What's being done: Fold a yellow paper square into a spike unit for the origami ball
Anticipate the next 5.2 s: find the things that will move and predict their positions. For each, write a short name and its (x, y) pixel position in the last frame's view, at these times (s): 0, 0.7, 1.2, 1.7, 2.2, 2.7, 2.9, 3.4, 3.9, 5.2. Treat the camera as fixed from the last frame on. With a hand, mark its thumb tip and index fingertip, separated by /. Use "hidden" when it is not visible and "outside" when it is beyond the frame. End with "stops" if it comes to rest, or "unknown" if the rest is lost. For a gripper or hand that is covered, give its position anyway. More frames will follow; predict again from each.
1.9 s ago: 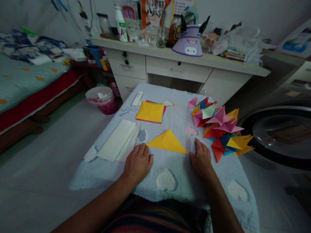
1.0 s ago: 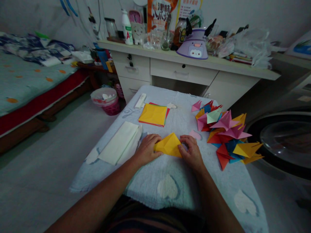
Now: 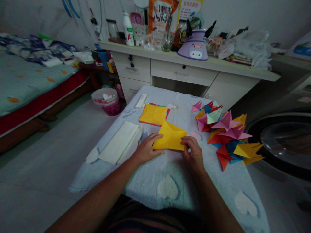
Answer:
yellow origami paper sheet: (170, 137) (168, 139) (169, 140) (170, 142) (172, 143) (173, 144) (173, 144) (173, 144) (174, 144) (170, 143)
left hand: (163, 151)/(164, 136) (157, 141)/(161, 140) (153, 141)/(161, 139) (155, 149)/(165, 148) (161, 149)/(162, 143) (159, 145)/(160, 132) (160, 144)/(162, 135) (164, 149)/(170, 146) (166, 154)/(173, 151) (161, 147)/(164, 145)
right hand: (186, 147)/(181, 145) (184, 151)/(179, 145) (186, 150)/(180, 146) (187, 149)/(183, 145) (184, 147)/(185, 146) (185, 148)/(187, 136) (184, 148)/(187, 136) (184, 148)/(188, 134) (187, 147)/(188, 134) (167, 147)/(174, 141)

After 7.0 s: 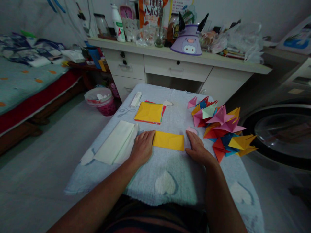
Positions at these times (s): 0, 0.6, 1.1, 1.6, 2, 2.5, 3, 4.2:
left hand: (149, 143)/(156, 132) (156, 147)/(156, 131) (155, 147)/(158, 137) (156, 144)/(158, 143) (150, 144)/(154, 145) (153, 143)/(157, 141) (151, 144)/(158, 141) (155, 143)/(156, 131)
right hand: (187, 148)/(186, 132) (181, 141)/(181, 138) (182, 142)/(180, 142) (185, 142)/(185, 145) (185, 140)/(181, 140) (177, 146)/(172, 142) (181, 148)/(179, 145) (177, 143)/(178, 141)

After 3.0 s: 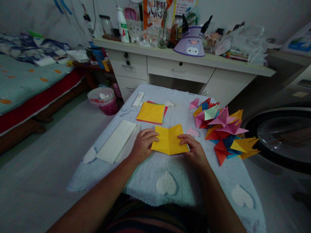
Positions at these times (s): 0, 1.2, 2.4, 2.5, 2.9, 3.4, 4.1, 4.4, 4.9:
left hand: (153, 144)/(159, 141) (157, 143)/(158, 131) (164, 150)/(167, 149) (164, 151)/(166, 150) (158, 153)/(163, 150) (151, 153)/(157, 149) (150, 152)/(155, 149) (152, 151)/(155, 139) (163, 145)/(168, 130)
right hand: (183, 149)/(181, 146) (179, 144)/(180, 142) (170, 145)/(174, 141) (168, 145)/(174, 140) (171, 145)/(178, 135) (180, 146)/(187, 133) (188, 146)/(187, 136) (184, 142)/(185, 137) (183, 143)/(186, 142)

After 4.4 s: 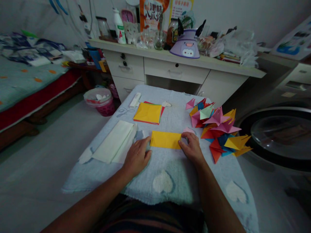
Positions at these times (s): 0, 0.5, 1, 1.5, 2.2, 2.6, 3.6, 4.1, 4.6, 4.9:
yellow origami paper sheet: (166, 140) (170, 140) (171, 137) (172, 143) (171, 132) (169, 136) stops
left hand: (149, 150)/(151, 139) (159, 144)/(164, 130) (161, 144)/(165, 144) (156, 149)/(163, 148) (158, 143)/(161, 140) (155, 143)/(157, 144) (152, 143)/(154, 143) stops
right hand: (181, 141)/(181, 137) (180, 142)/(182, 141) (181, 146)/(178, 135) (183, 142)/(183, 139) (184, 143)/(179, 136) (179, 147)/(173, 139) (171, 148)/(169, 148) (172, 146)/(173, 145) (173, 145)/(176, 148) (174, 144)/(177, 148)

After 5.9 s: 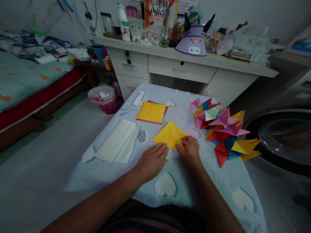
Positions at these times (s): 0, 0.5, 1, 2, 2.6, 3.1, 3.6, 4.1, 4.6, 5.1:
left hand: (166, 160)/(169, 150) (166, 160)/(169, 149) (154, 146)/(157, 142) (153, 146)/(156, 144) (155, 145)/(156, 145) (154, 145)/(156, 146) (155, 146)/(156, 147) (154, 146)/(155, 146) (157, 147)/(158, 146) (155, 144)/(155, 145)
right hand: (177, 145)/(181, 148) (178, 144)/(181, 149) (179, 146)/(180, 148) (179, 148)/(178, 143) (179, 147)/(179, 143) (178, 147)/(178, 143) (176, 148)/(175, 148) (175, 148)/(174, 148) (176, 149)/(171, 147) (173, 150)/(170, 151)

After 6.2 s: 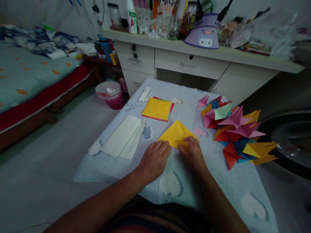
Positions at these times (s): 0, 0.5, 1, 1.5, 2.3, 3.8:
left hand: (167, 153)/(170, 148) (170, 165)/(171, 149) (170, 167)/(170, 147) (165, 160)/(166, 146) (169, 165)/(168, 147) (159, 141)/(159, 142)
right hand: (180, 145)/(180, 144) (180, 145)/(181, 144) (180, 145)/(181, 143) (180, 145)/(180, 144) (180, 145)/(180, 144) (170, 142)/(169, 143)

